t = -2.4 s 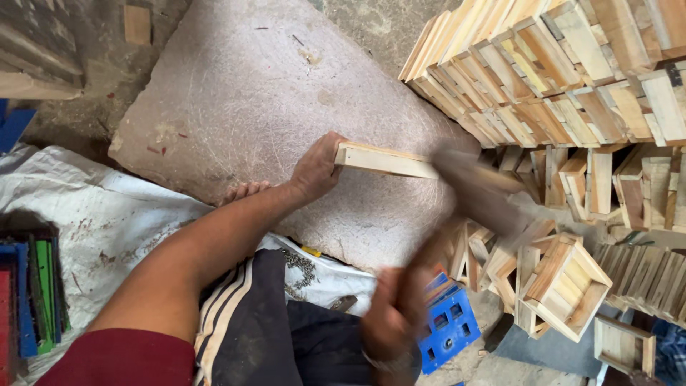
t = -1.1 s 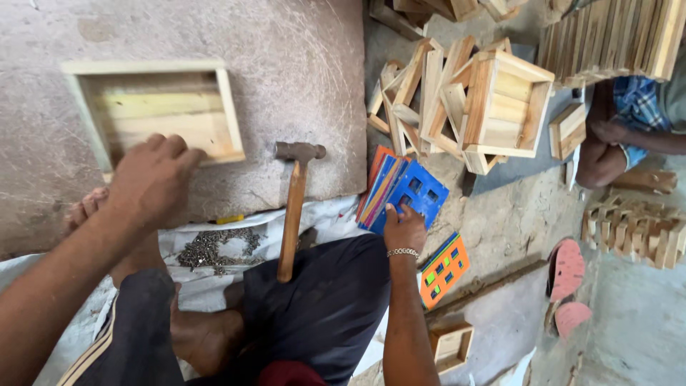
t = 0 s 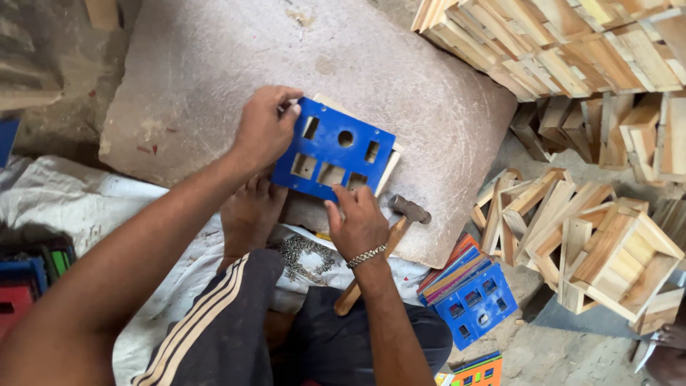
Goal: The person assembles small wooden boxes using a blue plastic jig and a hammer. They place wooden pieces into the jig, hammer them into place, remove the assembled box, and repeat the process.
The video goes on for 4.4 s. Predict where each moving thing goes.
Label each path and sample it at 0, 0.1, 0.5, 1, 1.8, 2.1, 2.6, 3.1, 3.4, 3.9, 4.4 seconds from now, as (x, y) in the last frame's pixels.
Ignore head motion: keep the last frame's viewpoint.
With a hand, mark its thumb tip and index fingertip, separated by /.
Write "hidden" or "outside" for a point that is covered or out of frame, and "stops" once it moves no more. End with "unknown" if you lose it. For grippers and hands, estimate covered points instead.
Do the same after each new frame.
shallow wooden box: (339, 157) (343, 153) (340, 156) (343, 153) (351, 148) (339, 148) stops
blue plastic plate with cutouts: (334, 151) (339, 149) (341, 151) (343, 148) (351, 143) (339, 140) stops
left hand: (296, 105)/(298, 92) (301, 104)/(302, 91) (315, 101)/(314, 88) (321, 92)/(325, 87) (308, 138)/(295, 143) (313, 153)/(309, 144) (298, 260)/(299, 256) (344, 257)/(343, 256) (378, 149)/(382, 144) (387, 121)/(389, 120) (388, 125)/(383, 125)
right hand: (326, 204)/(335, 185) (334, 211)/(346, 185) (348, 210)/(363, 185) (351, 206)/(362, 189) (354, 197)/(400, 170) (372, 213)/(411, 191) (357, 270)/(361, 261) (357, 271)/(358, 259) (358, 270)/(358, 258) (358, 269)/(358, 257) (377, 268)/(375, 247)

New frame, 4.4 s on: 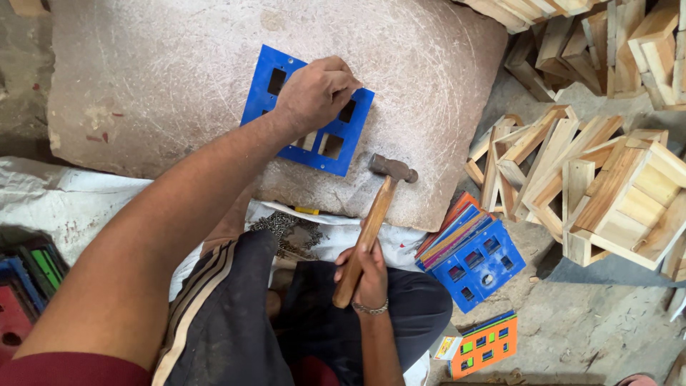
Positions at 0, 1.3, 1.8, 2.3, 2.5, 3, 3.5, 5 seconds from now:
wooden-handled hammer: (376, 213) (379, 137) (373, 137) (433, 183) (377, 132) (378, 167) (378, 194) (394, 202)
left hand: (357, 89)/(351, 91) (346, 93)/(344, 53) (344, 92)/(341, 48) (328, 81)/(332, 53) (328, 80)/(327, 55) (327, 79)/(327, 53) (265, 51)/(267, 44) (294, 250)/(299, 246)
right hand: (362, 245)/(360, 224) (360, 184)/(386, 153) (359, 185)/(382, 153) (386, 195)/(432, 183) (362, 184)/(387, 155) (359, 206)/(391, 180) (344, 208)/(361, 189) (370, 247)/(400, 229)

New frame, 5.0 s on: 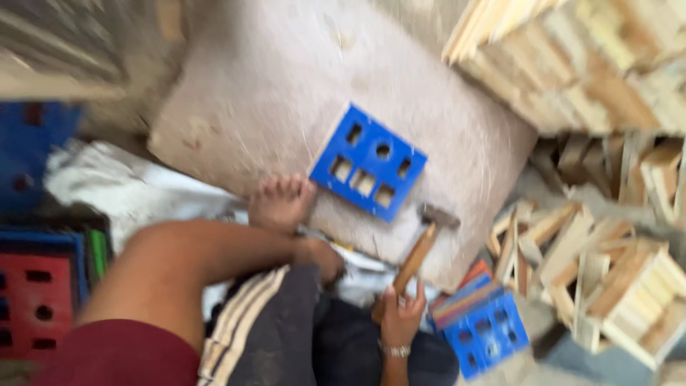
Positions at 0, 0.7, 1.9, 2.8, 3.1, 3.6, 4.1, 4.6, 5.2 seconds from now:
wooden-handled hammer: (419, 253) (419, 255) (430, 258) (401, 181) (398, 164) (395, 162) (416, 162) (396, 157) (419, 223)
left hand: (317, 279)/(321, 276) (334, 284)/(335, 284) (372, 125)/(374, 123) (368, 126)/(381, 106) (367, 127)/(373, 78) (367, 126)/(371, 74) (363, 123)/(367, 69) (353, 116)/(365, 80) (357, 115)/(370, 87)
right hand: (390, 290)/(418, 279) (391, 281)/(412, 276) (423, 289)/(411, 271) (378, 228)/(406, 202) (378, 209)/(404, 180) (377, 209)/(401, 179) (391, 210)/(422, 181) (374, 206)/(400, 178) (383, 261)/(416, 244)

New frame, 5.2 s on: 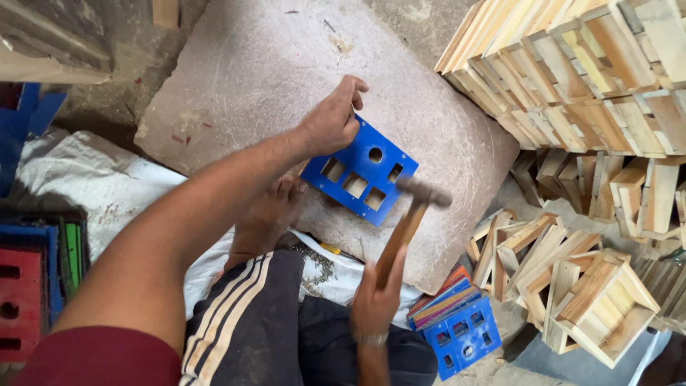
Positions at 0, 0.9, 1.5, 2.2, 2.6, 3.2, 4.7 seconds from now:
wooden-handled hammer: (407, 227) (426, 226) (394, 265) (392, 268) (397, 264) (451, 231) (387, 240)
shallow wooden box: (358, 175) (354, 177) (351, 169) (365, 188) (373, 158) (369, 154) (348, 145)
blue plastic plate with cutouts: (359, 169) (354, 175) (352, 167) (357, 206) (369, 169) (366, 166) (347, 144)
left hand: (349, 119)/(363, 91) (366, 145)/(370, 131) (367, 152)/(367, 125) (368, 216)/(375, 172) (392, 184)/(393, 150) (392, 183)/(385, 152) (297, 279)/(301, 278)
right hand: (371, 264)/(404, 248) (388, 251)/(424, 237) (369, 291)/(399, 276) (372, 290)/(398, 275) (371, 292)/(403, 276) (403, 266)/(445, 256) (361, 268)/(393, 248)

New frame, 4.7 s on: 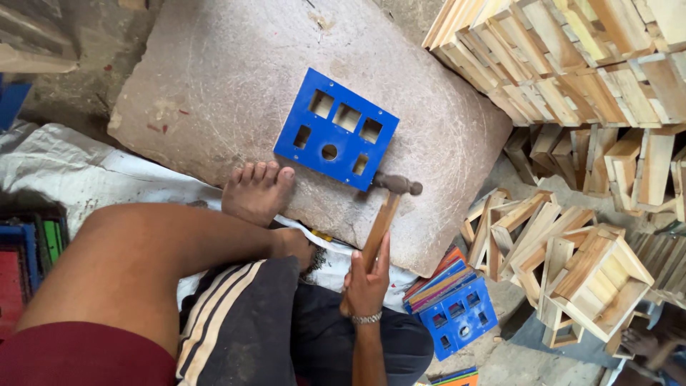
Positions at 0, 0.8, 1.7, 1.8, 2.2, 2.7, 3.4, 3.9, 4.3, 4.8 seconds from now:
wooden-handled hammer: (382, 225) (380, 247) (379, 248) (380, 249) (404, 216) (397, 154) (398, 154) (451, 186) (420, 163) (390, 251)
left hand: (292, 269)/(297, 267) (317, 263)/(321, 264) (382, 112)/(383, 113) (380, 114)/(384, 114) (379, 112)/(382, 115) (376, 111)/(386, 75) (373, 114)/(381, 71) (363, 105)/(376, 75) (362, 104)/(372, 76) (382, 199)/(390, 174)
right hand: (356, 254)/(388, 233) (359, 273)/(385, 255) (363, 275)/(383, 252) (366, 270)/(387, 248) (375, 247)/(409, 226) (376, 195)/(401, 167) (377, 196)/(404, 165) (402, 199)/(439, 184) (384, 196)/(419, 178) (372, 269)/(402, 252)

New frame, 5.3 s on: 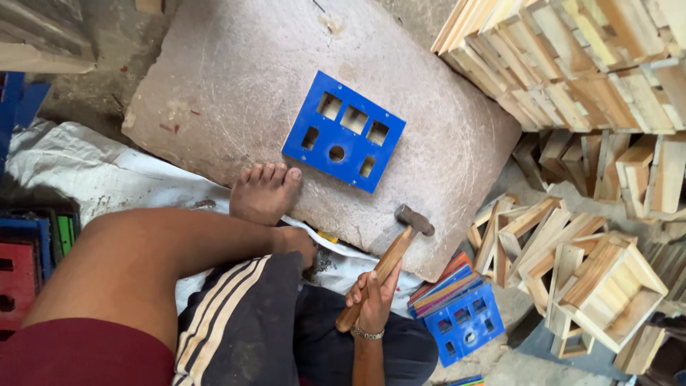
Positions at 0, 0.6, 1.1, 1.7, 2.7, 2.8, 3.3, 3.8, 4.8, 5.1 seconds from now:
wooden-handled hammer: (392, 255) (396, 255) (394, 254) (393, 241) (368, 128) (366, 126) (371, 124) (541, 191) (410, 250) (412, 246)
shallow wooden box: (344, 132) (344, 132) (344, 132) (344, 132) (344, 132) (344, 132) (344, 132) (344, 132) (350, 136) (382, 147)
blue plastic plate with cutouts: (344, 132) (344, 132) (344, 132) (344, 132) (344, 132) (344, 132) (344, 132) (344, 132) (351, 135) (384, 144)
left hand: (302, 272)/(300, 266) (358, 179)/(359, 181) (338, 84)/(345, 81) (342, 91)/(344, 90) (338, 89)/(332, 56) (338, 89)/(332, 56) (337, 90)/(329, 56) (327, 83)/(326, 54) (300, 133)/(315, 131) (347, 169)/(353, 169)
right hand: (373, 275)/(401, 258) (377, 273)/(404, 257) (376, 273)/(402, 256) (361, 270)/(396, 250) (350, 174)/(372, 140) (349, 175)/(369, 140) (353, 175)/(375, 140) (429, 196)/(487, 202) (380, 271)/(416, 254) (381, 268)/(417, 258)

